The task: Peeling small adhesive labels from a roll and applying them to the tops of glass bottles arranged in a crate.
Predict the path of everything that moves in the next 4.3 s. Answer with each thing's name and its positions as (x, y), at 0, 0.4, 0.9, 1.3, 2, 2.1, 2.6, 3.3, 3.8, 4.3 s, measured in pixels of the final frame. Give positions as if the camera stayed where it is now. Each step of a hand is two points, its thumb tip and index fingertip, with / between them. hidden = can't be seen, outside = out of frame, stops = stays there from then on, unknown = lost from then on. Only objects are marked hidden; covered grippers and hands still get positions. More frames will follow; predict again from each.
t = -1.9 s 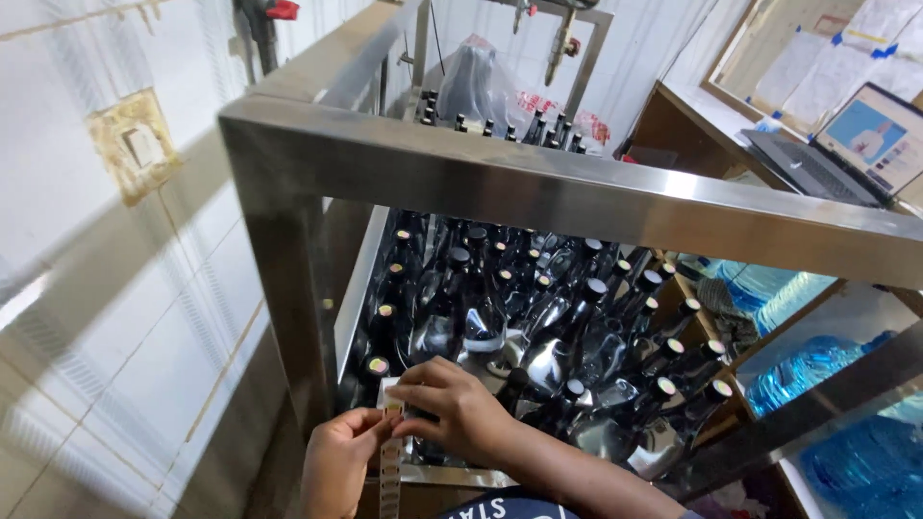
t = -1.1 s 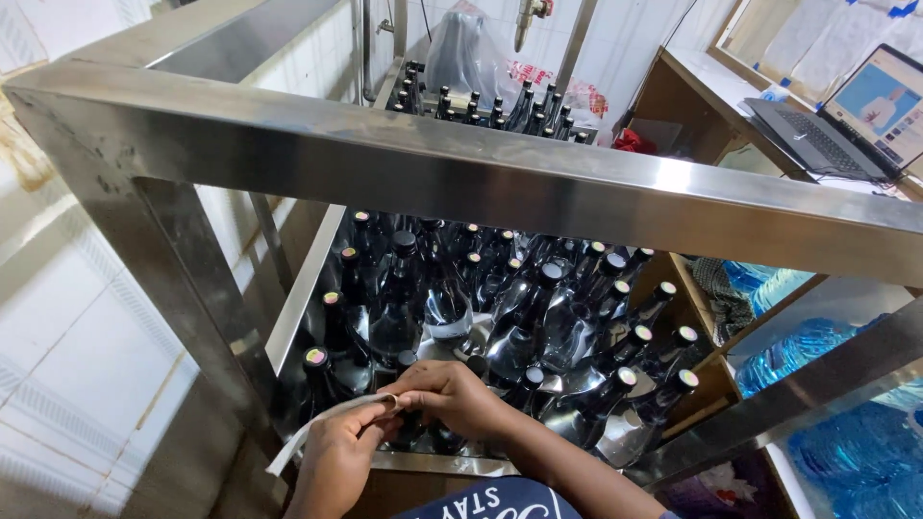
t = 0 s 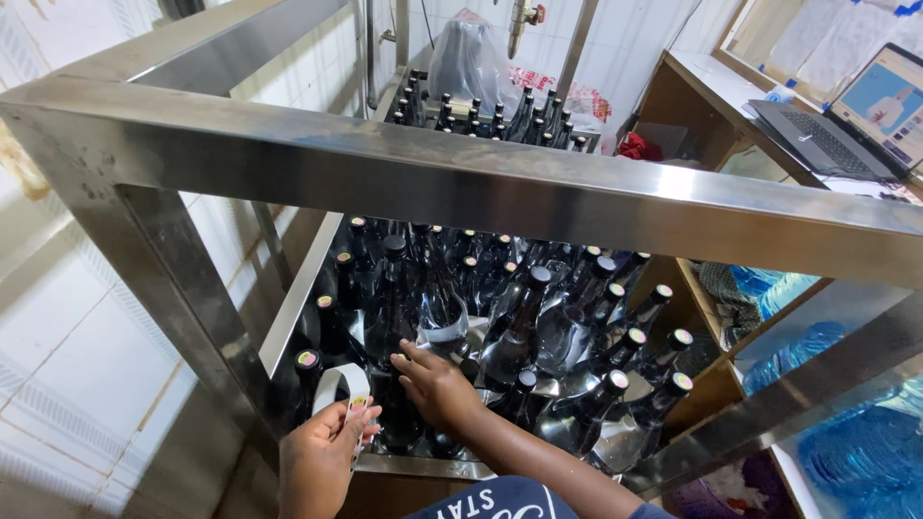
white strip of round stickers: (350, 392) (384, 375) (431, 409) (418, 395) (431, 404) (435, 407) (475, 417) (466, 408) (471, 405) (476, 416)
left hand: (363, 406)/(373, 402) (396, 407)/(403, 403) (425, 421)/(428, 423) (429, 412)/(423, 428) (441, 416)/(442, 423) (444, 414)/(441, 428) (476, 431)/(477, 414) (469, 426)/(470, 425) (473, 423)/(472, 421) (484, 415)/(485, 416)
right hand: (401, 381)/(392, 358) (405, 404)/(398, 376) (450, 397)/(441, 397) (468, 378)/(464, 358) (462, 400)/(457, 356) (468, 393)/(462, 355) (480, 423)/(472, 406) (514, 389)/(514, 370) (515, 393)/(508, 372) (516, 399)/(512, 375)

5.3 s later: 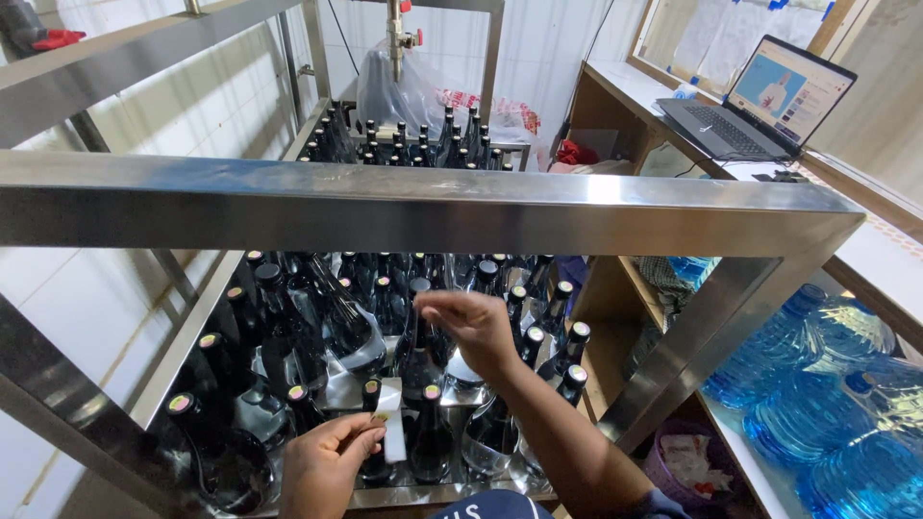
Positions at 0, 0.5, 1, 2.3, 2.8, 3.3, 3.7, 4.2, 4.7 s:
round yellow and pink sticker: (418, 300) (413, 276) hidden (419, 284) stops
left hand: (380, 434)/(382, 419) (377, 434)/(377, 424) (373, 426)/(376, 424) (396, 437)/(387, 438) (393, 434)/(390, 435) (393, 403)/(388, 413) (392, 419)/(394, 405) (382, 428)/(381, 412) (378, 428)/(378, 414)
right hand: (425, 315)/(420, 301) (417, 303)/(409, 277) (409, 327)/(406, 289) (487, 280)/(487, 253) (482, 286)/(477, 261) (422, 384)/(415, 348) (393, 408)/(382, 397) (442, 236)/(441, 224) (451, 246)/(436, 236)

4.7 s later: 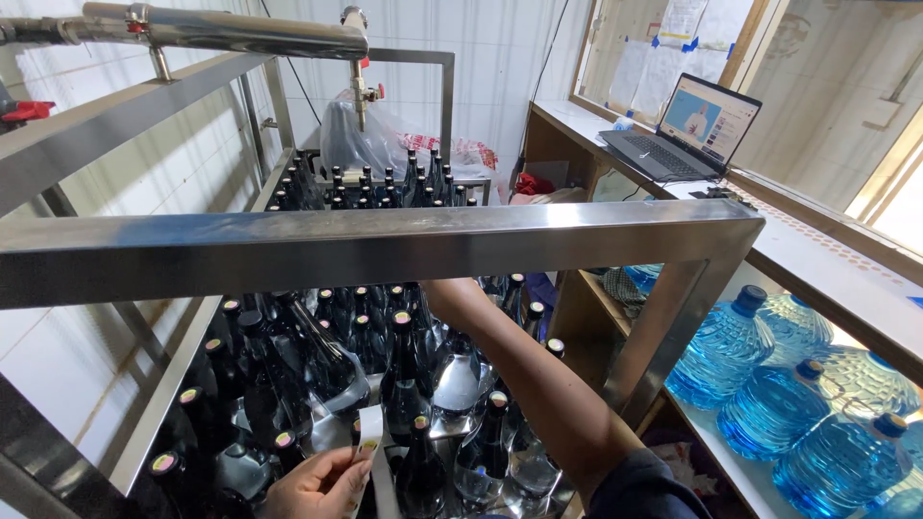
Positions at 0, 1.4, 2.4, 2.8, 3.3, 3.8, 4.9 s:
white strip of round stickers: (369, 440) (300, 482) (273, 456) (275, 448) (263, 469) (282, 464) (272, 472)
left hand: (371, 466)/(369, 452) (325, 461)/(328, 454) (287, 472)/(279, 479) (285, 476)/(283, 476) (273, 501)/(277, 497) (291, 499)/(293, 488) (271, 488)/(277, 454)
right hand: (428, 279)/(412, 271) (321, 475)/(308, 445) (316, 298)/(280, 277) (311, 302)/(280, 285) (291, 303)/(284, 274) (346, 285)/(334, 283) (275, 451)/(261, 449)

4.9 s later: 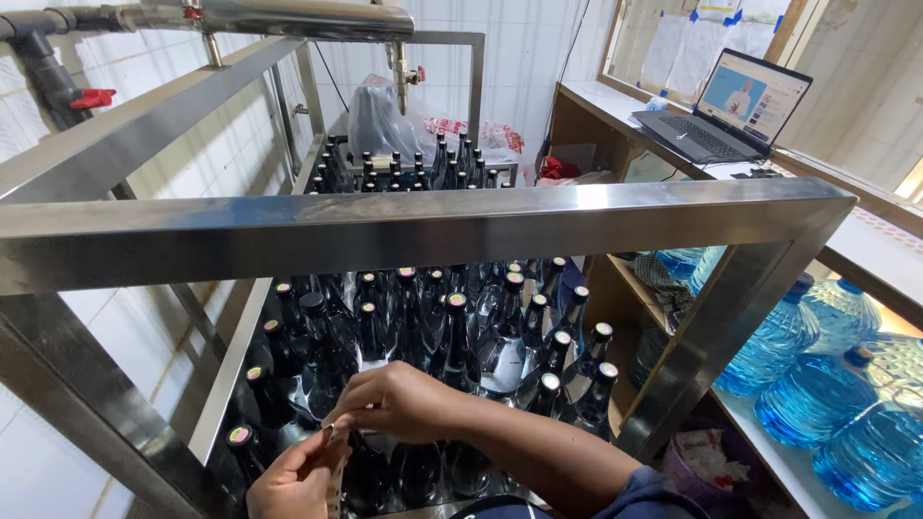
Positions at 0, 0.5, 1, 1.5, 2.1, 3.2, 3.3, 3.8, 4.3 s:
white strip of round stickers: (335, 444) (322, 434) (325, 437) (317, 438) (310, 422) (307, 426) (309, 424) (300, 434) (304, 437)
round yellow and pink sticker: (329, 424) (310, 287) (306, 296) stops
left hand: (331, 459)/(335, 428) (333, 450)/(327, 441) (333, 449)/(328, 442) (323, 442)/(318, 437) (327, 444)/(315, 418) (318, 444)/(302, 430) (320, 443)/(306, 428) (305, 448)/(294, 435) (313, 443)/(302, 434)
right hand: (340, 423)/(326, 422) (319, 308)/(306, 281) (318, 314)/(298, 296) (324, 314)/(319, 290) (316, 432)/(305, 400) (317, 311)/(306, 307) (332, 263)/(335, 273) (333, 264)/(334, 279) (348, 272)/(340, 276)

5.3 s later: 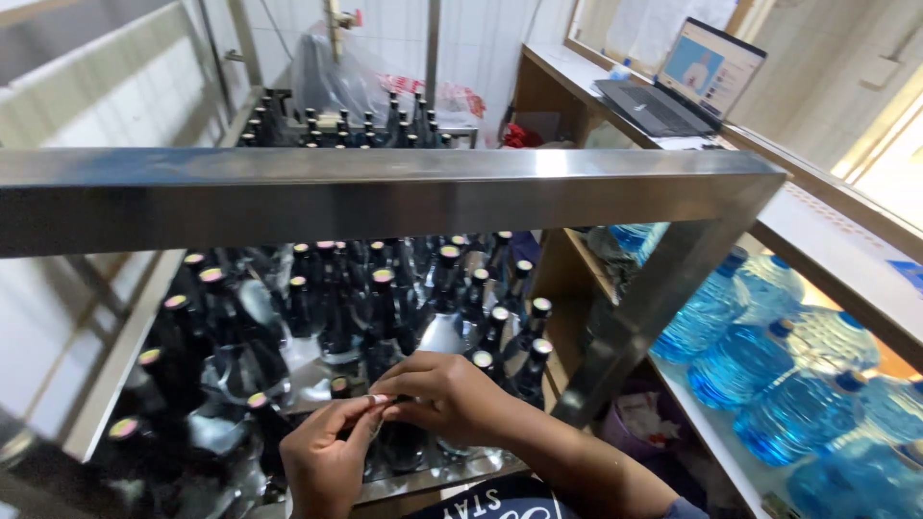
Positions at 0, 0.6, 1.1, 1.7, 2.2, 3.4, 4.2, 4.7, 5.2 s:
white strip of round stickers: (374, 418) (426, 424) (394, 430) (547, 449) (695, 451) (740, 332) (684, 182) (802, 200) (766, 208)
left hand: (380, 408)/(380, 402) (417, 375)/(427, 367) (378, 375)/(383, 365) (584, 468)/(575, 426) (746, 474)/(739, 447) (768, 332)/(756, 308) (686, 151)/(683, 143) (656, 172)/(660, 177) (662, 157)/(666, 164)
right hand: (384, 417)/(372, 398) (455, 456)/(448, 431) outside (569, 513)/outside (748, 505)/(730, 502) (775, 343)/(773, 346) (719, 183)/(706, 176) (803, 180)/(810, 181) (708, 157)/(711, 149)

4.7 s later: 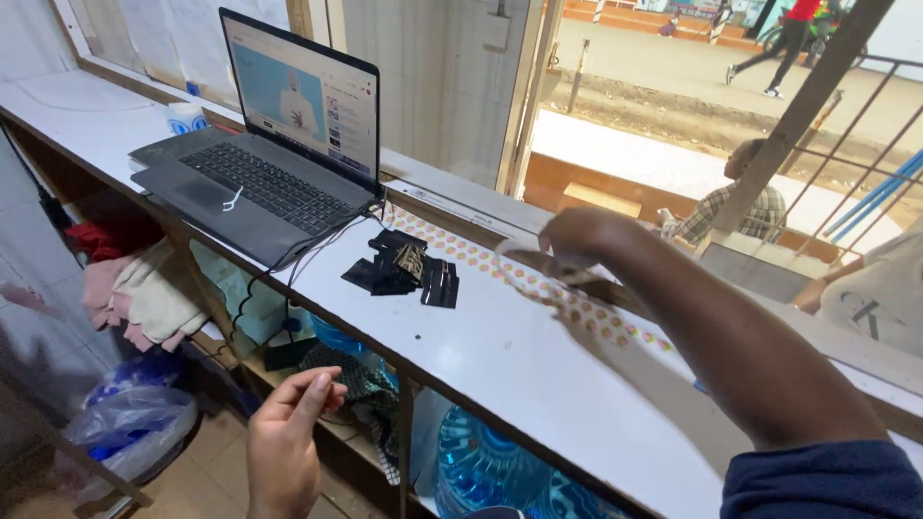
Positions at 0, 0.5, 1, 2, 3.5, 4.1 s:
white strip of round stickers: (545, 281) (509, 303) (509, 303) hidden hidden hidden
bunch of black plastic bottle seals: (395, 267) (395, 267) (401, 276) (419, 281) (454, 296) (182, 281)
left hand: (322, 375)/(337, 368) (320, 323)/(335, 323) (366, 282)/(385, 286) (407, 311)/(408, 265) (402, 280)/(395, 258) (148, 277)/(176, 254)
right hand: (539, 267)/(543, 254) (396, 261)/(393, 235) (440, 265)/(402, 251) (432, 284)/(433, 253) (459, 308)/(458, 285) (191, 296)/(182, 252)

